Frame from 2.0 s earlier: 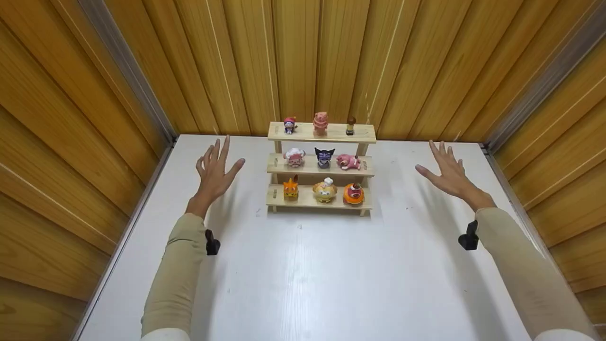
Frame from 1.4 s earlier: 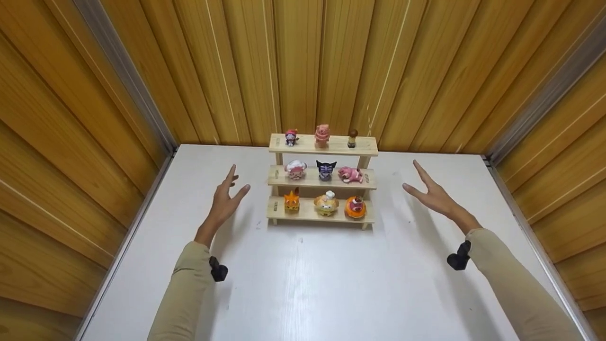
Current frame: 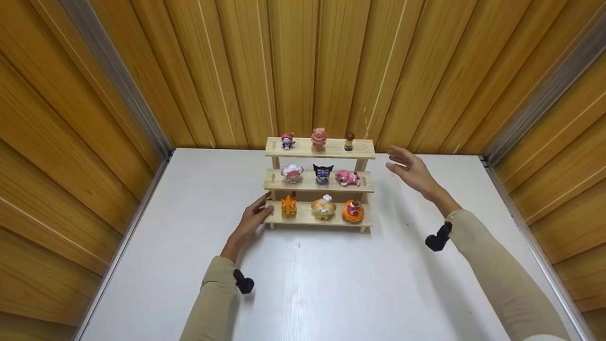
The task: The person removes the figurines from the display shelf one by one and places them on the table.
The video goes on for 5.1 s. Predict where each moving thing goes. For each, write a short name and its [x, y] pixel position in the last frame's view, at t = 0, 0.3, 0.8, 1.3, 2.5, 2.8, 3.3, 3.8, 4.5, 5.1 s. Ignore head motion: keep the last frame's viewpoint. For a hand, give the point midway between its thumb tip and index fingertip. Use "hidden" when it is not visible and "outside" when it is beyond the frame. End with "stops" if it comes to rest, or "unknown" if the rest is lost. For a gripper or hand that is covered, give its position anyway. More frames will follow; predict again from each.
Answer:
small brown-haired figurine: [349, 141] [349, 141] [349, 141] [349, 141] [351, 144] [356, 148] [345, 175] [320, 204] [297, 240] [292, 251]
left hand: [276, 202] [276, 203] [278, 206] [278, 207] [278, 206] [273, 200] [270, 177] stops
right hand: [393, 159] [386, 150] [370, 145] [358, 143] [354, 148] [358, 153] [347, 181] [322, 210] [299, 246] [295, 258]

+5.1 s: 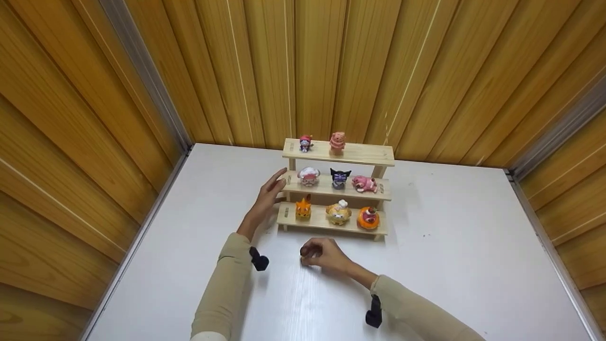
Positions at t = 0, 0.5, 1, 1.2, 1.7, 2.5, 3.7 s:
right hand: [306, 261] [306, 261] [310, 259] [317, 255] [334, 235] [369, 166] [353, 149]

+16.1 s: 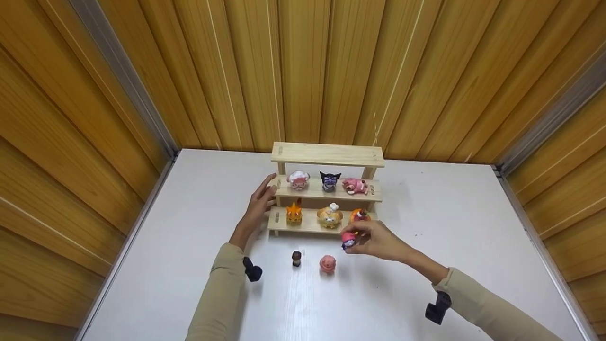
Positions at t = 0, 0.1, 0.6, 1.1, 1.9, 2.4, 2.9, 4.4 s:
small purple figurine with pink hat: [348, 241] [350, 245] [356, 266] stops
right hand: [348, 248] [349, 252] [355, 272] [355, 277] [352, 274] [365, 264] [374, 223] [368, 190]

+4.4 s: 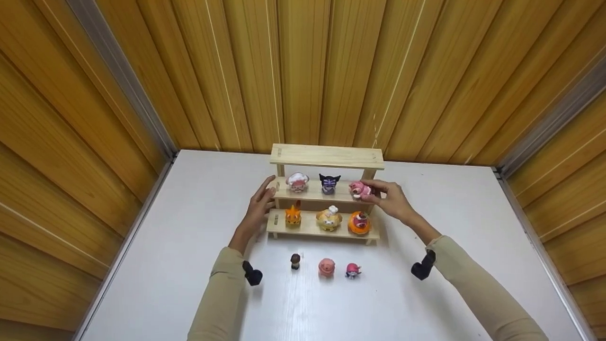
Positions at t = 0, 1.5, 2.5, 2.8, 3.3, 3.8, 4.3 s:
lying pink bear figurine: [360, 190] [386, 270] [383, 279] stops
right hand: [368, 192] [391, 273] [387, 283] [387, 283] [394, 279] [392, 238] [384, 207]

